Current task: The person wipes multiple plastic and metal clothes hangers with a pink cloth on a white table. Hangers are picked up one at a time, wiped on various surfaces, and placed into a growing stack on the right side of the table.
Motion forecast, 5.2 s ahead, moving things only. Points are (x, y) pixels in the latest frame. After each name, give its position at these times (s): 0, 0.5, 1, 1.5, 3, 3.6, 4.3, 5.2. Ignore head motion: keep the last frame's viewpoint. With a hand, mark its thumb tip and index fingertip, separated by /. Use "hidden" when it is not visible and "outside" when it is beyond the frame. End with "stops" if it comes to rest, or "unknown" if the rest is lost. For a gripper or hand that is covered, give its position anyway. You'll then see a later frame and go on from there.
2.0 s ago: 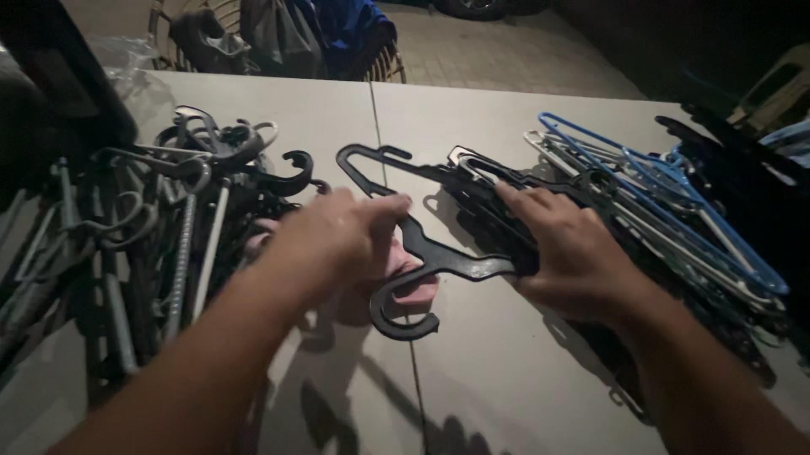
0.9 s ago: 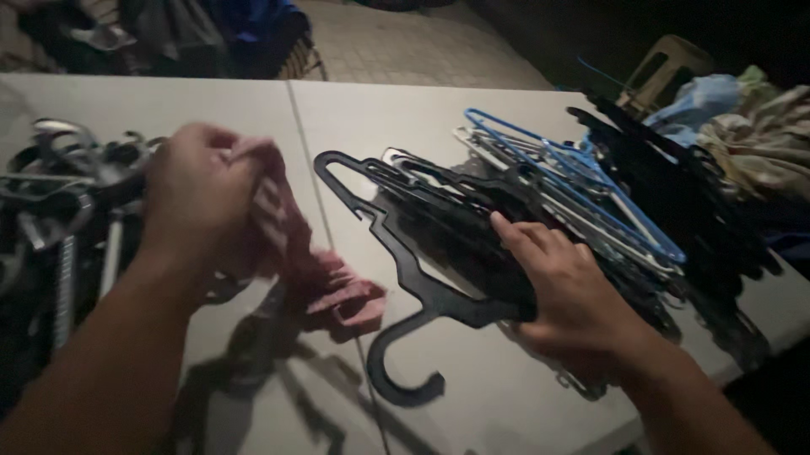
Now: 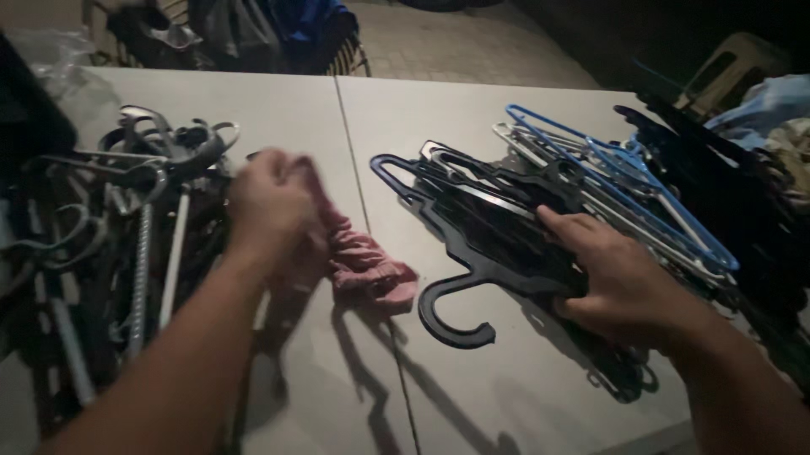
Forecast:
pink cloth: (335, 246) (352, 268) (387, 265) (406, 260) (378, 279) (287, 291) (285, 297) (404, 205)
flat black plastic hanger: (494, 240) (439, 260) (443, 235) (457, 201) (511, 213) stops
pale blue-green thin hanger: (53, 297) (53, 297) (53, 297) (53, 297) (53, 297) outside outside (275, 264)
left hand: (304, 168)/(299, 179) (337, 168)/(345, 195) (407, 209)/(414, 234) (392, 199)/(396, 176) (361, 239)/(366, 224) outside outside (373, 228)/(366, 222)
right hand: (552, 309)/(552, 218) (507, 322)/(492, 205) (495, 311)/(508, 199) (513, 283)/(522, 237) (479, 266)/(483, 225) (340, 220)/(319, 236) (327, 241)/(316, 258) (404, 111)/(395, 117)

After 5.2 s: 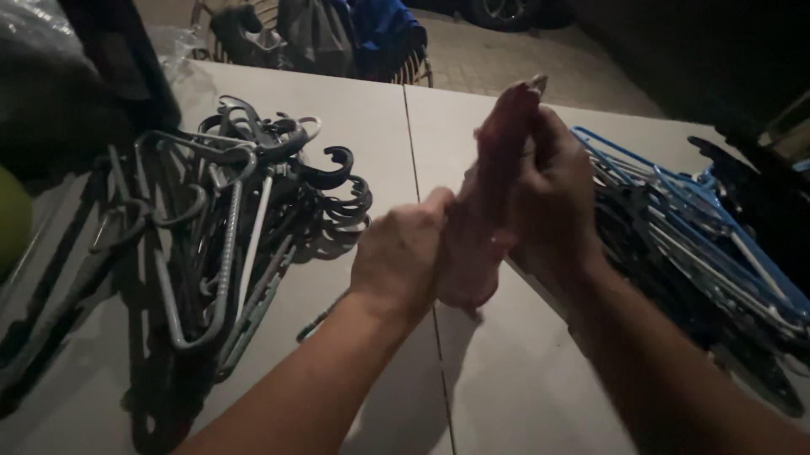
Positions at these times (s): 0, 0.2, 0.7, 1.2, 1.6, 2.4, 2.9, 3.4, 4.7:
pink cloth: (487, 202) (512, 203) (491, 217) (489, 214) (443, 250) (436, 235) (499, 230) (506, 225) (421, 316)
pale blue-green thin hanger: (449, 221) (473, 209) (489, 201) (479, 215) (434, 193) (460, 171) (454, 209) (462, 221) (453, 121)
left hand: (450, 222)/(442, 216) (454, 227)/(448, 222) (441, 231)/(441, 223) (426, 215)/(428, 215) (407, 195)/(403, 219) (420, 189)/(416, 201) (411, 217)/(400, 237) (416, 227)/(404, 244) (410, 122)/(432, 148)
right hand: (503, 115)/(487, 120) (579, 107)/(539, 122) (492, 153)/(488, 142) (541, 135)/(508, 139) (487, 173)/(484, 169) (433, 217)/(426, 199) (562, 153)/(551, 145) (538, 146)/(524, 133) (426, 296)/(418, 222)

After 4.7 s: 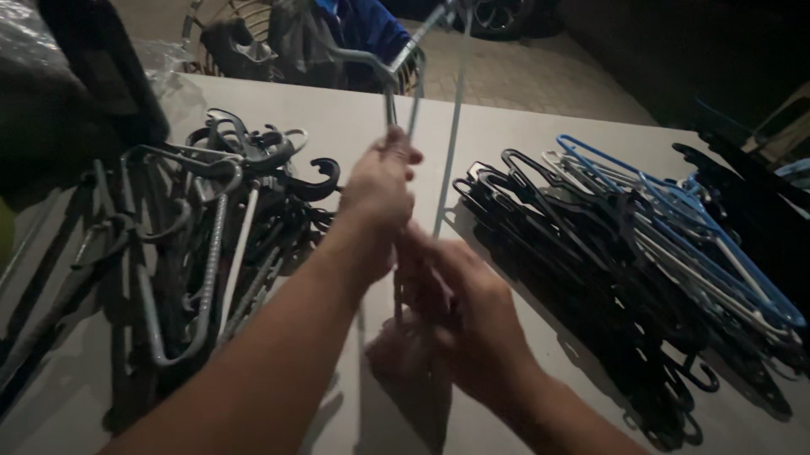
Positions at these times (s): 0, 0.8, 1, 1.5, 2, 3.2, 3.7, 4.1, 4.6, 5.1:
pink cloth: (408, 322) (439, 308) (421, 308) (429, 292) (486, 222) (394, 319) (394, 319) (394, 319) (394, 319) (385, 315)
pale blue-green thin hanger: (420, 133) (462, 126) (436, 124) (459, 157) (433, 200) (522, 171) (590, 212) (575, 218) (578, 228) (578, 228)
gray hanger with ring neck: (53, 272) (53, 272) (53, 272) (53, 272) (53, 272) (53, 272) (53, 272) (53, 272) outside outside
left hand: (393, 133)/(416, 158) (438, 163)/(456, 157) (420, 159)/(438, 148) (417, 207)/(427, 184) (335, 272)/(354, 234) (386, 175)/(394, 180) (398, 165)/(393, 139) (139, 233)/(124, 206) (95, 274)/(84, 264) (67, 240)/(70, 226)
right hand: (410, 302)/(402, 230) (444, 232)/(439, 181) (435, 267)/(433, 216) (434, 231)/(417, 215) (525, 153)/(512, 146) (513, 256)/(547, 205) (573, 266)/(609, 207) (559, 250)/(612, 219) (488, 256)/(521, 211) (409, 301)/(421, 271)

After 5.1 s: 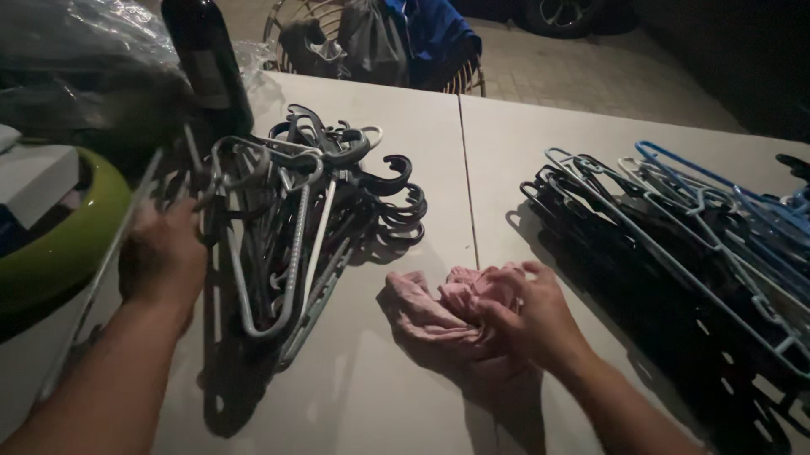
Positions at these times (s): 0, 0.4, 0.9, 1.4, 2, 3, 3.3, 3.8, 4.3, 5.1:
pink cloth: (456, 316) (481, 281) (610, 183) (634, 160) (625, 132) (567, 72) (517, 168) (535, 170) (515, 210) (527, 168)
gray hanger with ring neck: (139, 240) (352, 131) (540, 212) (590, 211) (585, 196) (545, 198) (509, 168) (546, 189) (527, 187) (557, 185)
left hand: (190, 220)/(191, 207) (333, 147)/(345, 135) (510, 228)/(518, 221) (567, 216)/(562, 228) (572, 188)/(545, 205) (486, 269)/(494, 234) (468, 235)/(466, 177) (461, 264)/(482, 189) (474, 249)/(476, 190) (496, 265)/(489, 237)
right hand: (482, 305)/(495, 276) (524, 239)/(519, 246) (690, 131)/(641, 130) (674, 136)/(682, 108) (636, 118)/(610, 94) (539, 113)/(543, 70) (525, 170)/(518, 155) (540, 163)/(550, 112) (509, 222)/(498, 191) (541, 164)/(524, 149)

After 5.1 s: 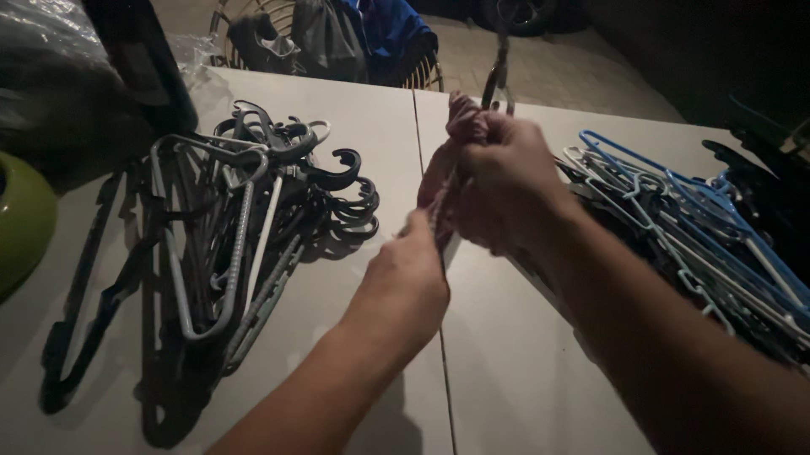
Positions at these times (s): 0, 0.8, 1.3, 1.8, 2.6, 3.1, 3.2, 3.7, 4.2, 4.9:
pink cloth: (453, 158) (457, 222) (522, 248) (551, 237) (488, 205) (480, 220) (471, 250) (491, 221) (524, 192) (480, 278)
gray hanger with ring neck: (462, 171) (436, 148) (427, 161) (424, 95) (507, 99) (483, 177) (473, 188) (404, 198) (356, 191) (378, 206)
left hand: (429, 254)/(423, 227) (441, 185)/(430, 181) (415, 148)/(425, 154) (403, 88)/(410, 102) (487, 108)/(492, 103) (435, 199)/(438, 184) (424, 201)/(426, 191) (320, 235)/(331, 211) (266, 192)/(277, 181) (306, 202)/(312, 188)
right hand: (465, 153)/(450, 140) (463, 214)/(449, 216) (538, 241)/(530, 235) (609, 198)/(583, 198) (447, 206)/(449, 207) (475, 214)/(470, 212) (472, 219)/(464, 226) (519, 214)/(508, 185) (570, 152)/(523, 154) (499, 227)/(481, 234)

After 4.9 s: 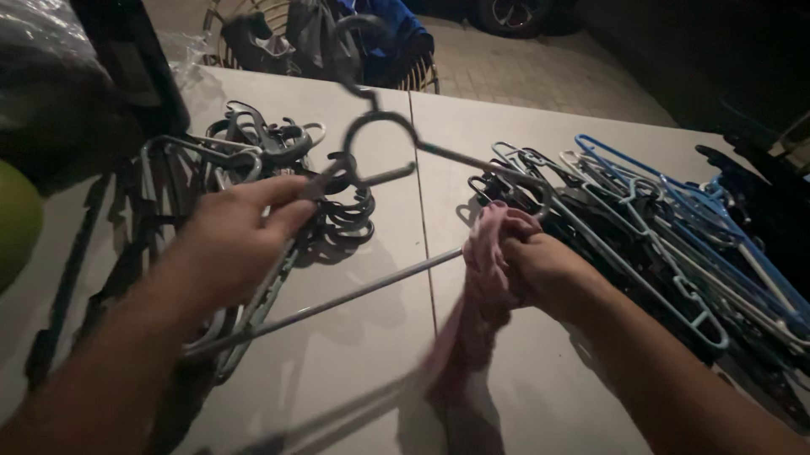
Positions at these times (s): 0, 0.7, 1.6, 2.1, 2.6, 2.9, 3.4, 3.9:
pink cloth: (481, 284) (476, 217) (405, 356) (405, 356) (405, 356) (405, 356) (405, 356) (397, 355)
gray hanger with ring neck: (380, 215) (360, 212) (330, 177) (481, 213) (638, 212) (616, 222) stops
flat black plastic hanger: (86, 259) (86, 259) (86, 259) (86, 259) (86, 259) (86, 259) (98, 259) (66, 265)
left hand: (305, 209)/(312, 194) (287, 215)/(308, 202) (243, 186)/(240, 163) (414, 199)/(421, 194) (357, 177)/(366, 145) (263, 180)/(275, 153) (160, 245)/(147, 230) (141, 224)/(141, 194)
right hand: (500, 233)/(482, 240) (447, 186)/(458, 192) (468, 299)/(465, 258) (564, 290)/(563, 190) (633, 267)/(688, 222) (615, 269)/(664, 237) (523, 244)/(548, 214) (425, 348)/(426, 300)

